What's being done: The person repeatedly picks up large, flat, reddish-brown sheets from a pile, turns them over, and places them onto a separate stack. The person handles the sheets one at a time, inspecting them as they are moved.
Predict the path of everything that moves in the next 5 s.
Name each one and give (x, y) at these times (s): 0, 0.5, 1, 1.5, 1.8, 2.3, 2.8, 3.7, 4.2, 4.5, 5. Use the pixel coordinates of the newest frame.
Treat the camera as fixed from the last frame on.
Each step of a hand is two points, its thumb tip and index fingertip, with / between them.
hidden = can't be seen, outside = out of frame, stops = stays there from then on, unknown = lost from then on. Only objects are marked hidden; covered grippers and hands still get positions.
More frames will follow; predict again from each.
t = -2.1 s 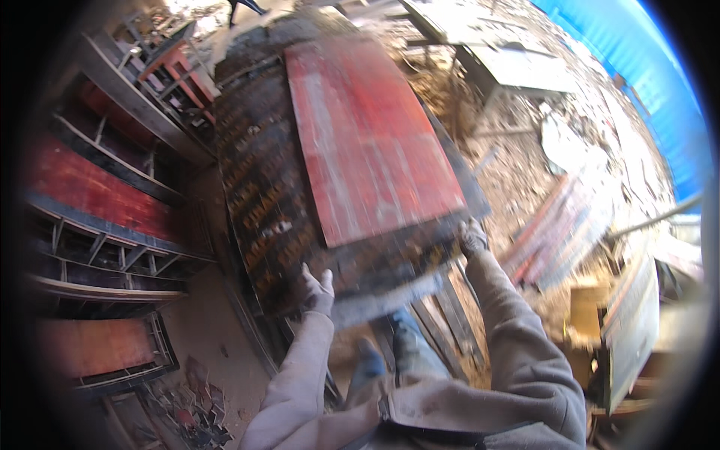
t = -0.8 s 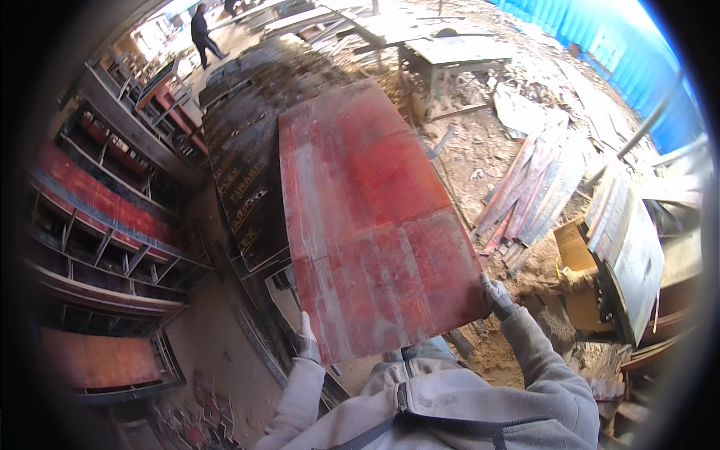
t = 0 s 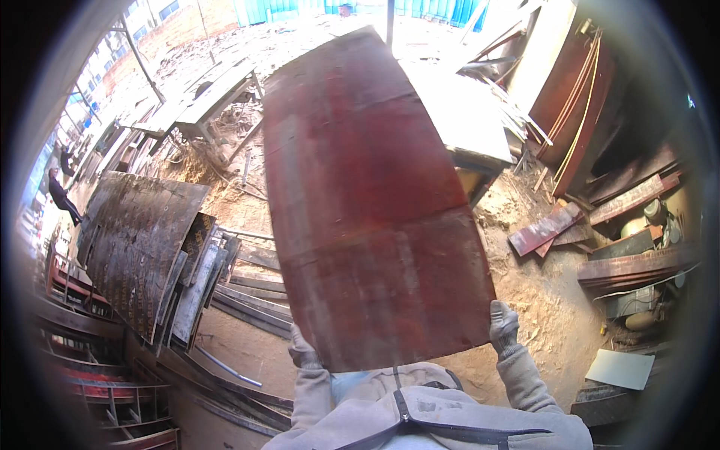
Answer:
large worn red plywood sheet: (369, 200) (433, 244) (412, 223) (416, 213) (413, 207) (416, 186) (416, 166) (426, 141) (429, 127) (432, 115) (432, 109)
left hand: (290, 325)/(307, 324) (344, 314)/(343, 324) (315, 319)/(324, 328) (318, 309)/(324, 318) (315, 308)/(317, 316) (320, 280)/(322, 291) (325, 255)/(327, 265) (363, 216)/(371, 219) (367, 189)/(374, 192) (369, 174)/(376, 178) (372, 159)/(378, 165)
right hand: (495, 299)/(489, 309) (503, 335)/(492, 347) (480, 321)/(470, 337) (481, 316)/(470, 334) (475, 315)/(468, 331) (474, 290)/(467, 307) (477, 263)/(471, 280) (491, 226)/(487, 246) (491, 206)/(485, 223) (488, 182)/(491, 196) (416, 163)/(419, 154)

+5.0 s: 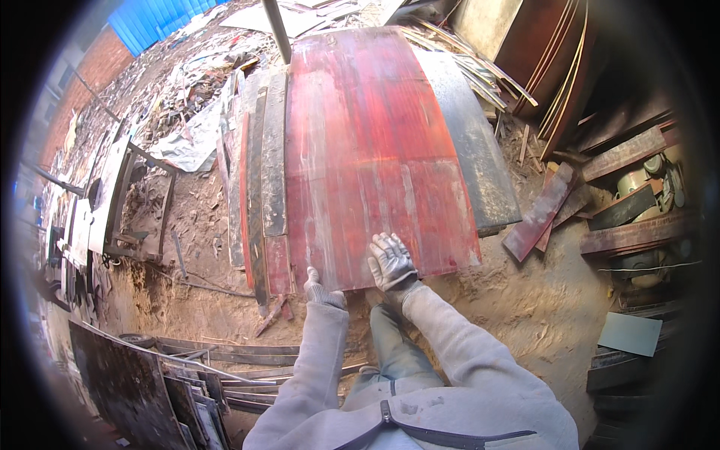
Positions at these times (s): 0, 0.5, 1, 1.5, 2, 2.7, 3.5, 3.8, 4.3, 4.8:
large worn red plywood sheet: (374, 144) (360, 116) (358, 88) (352, 69) (343, 42) (305, 51) hidden hidden hidden hidden
narrow red plywood strip: hidden hidden hidden hidden hidden (410, 55) (213, 185) hidden hidden hidden
left hand: (309, 263)/(320, 258) (320, 257)/(334, 267) (333, 228)/(331, 231) (333, 232)/(332, 237) (343, 254)/(340, 255) (354, 253)/(351, 256) outside outside outside outside
right hand: (373, 259)/(375, 245) (360, 201)/(362, 190) (353, 149)/(357, 141) (348, 118)/(352, 114) (326, 69)/(334, 67) (435, 76)/(430, 87) (259, 233)/(254, 244) (286, 363)/(306, 372) (307, 372)/(311, 374) (239, 383)/(247, 381)

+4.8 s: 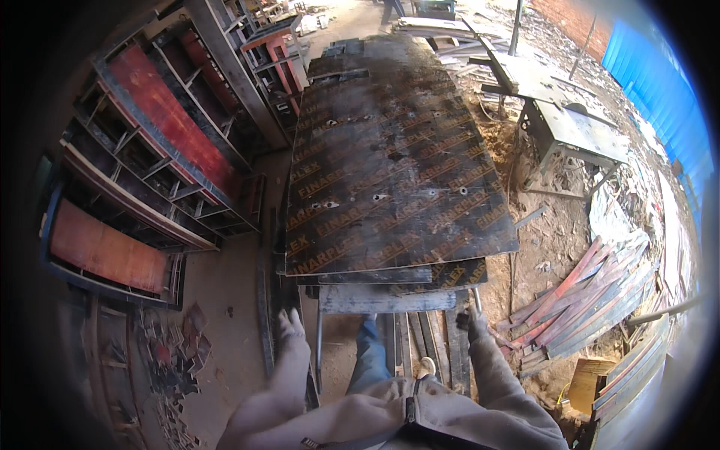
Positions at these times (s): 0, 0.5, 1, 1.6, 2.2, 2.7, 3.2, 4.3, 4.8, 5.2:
large black plywood sheet with orange lettering: (388, 157) (382, 152) (388, 165) (375, 228) (349, 224) (370, 256) (359, 372) outside outside outside
left hand: (291, 308)/(282, 308) (293, 253)/(293, 268) (274, 263)/(274, 282) (244, 327)/(245, 341) (211, 302)/(210, 318) (231, 328)/(230, 342) (226, 392)/(224, 402) outside outside outside
right hand: (469, 303)/(464, 307) (472, 266)/(460, 276) (471, 275)/(467, 283) (486, 354)/(470, 349) (511, 351)/(502, 349) (574, 369)/(568, 360) (528, 424)/(523, 421) outside outside outside

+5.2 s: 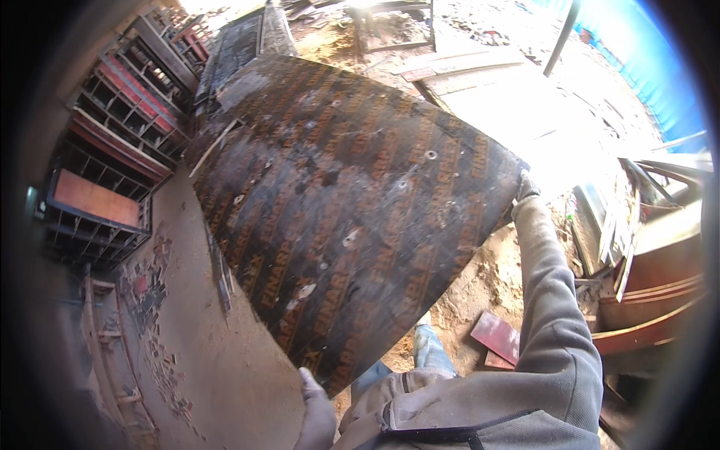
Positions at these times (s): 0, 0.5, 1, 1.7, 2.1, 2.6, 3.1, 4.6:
large black plywood sheet with orange lettering: (332, 186) (333, 192) (319, 184) (341, 168) (343, 173) (338, 159) (321, 163) (329, 179)
left hand: (304, 367)/(311, 381) (344, 360)/(353, 372) (378, 340)/(383, 345) (229, 170)/(221, 170) (237, 158)/(232, 161) (239, 165)/(239, 169) (251, 192)/(250, 209) (253, 174)/(253, 187)
right hand: (517, 169)/(513, 175) (476, 263)/(466, 271) (435, 334)/(425, 342) (465, 372)/(452, 373) (467, 377)/(449, 391) (344, 300)/(345, 299) (254, 248)/(262, 244) (243, 229)/(255, 240)

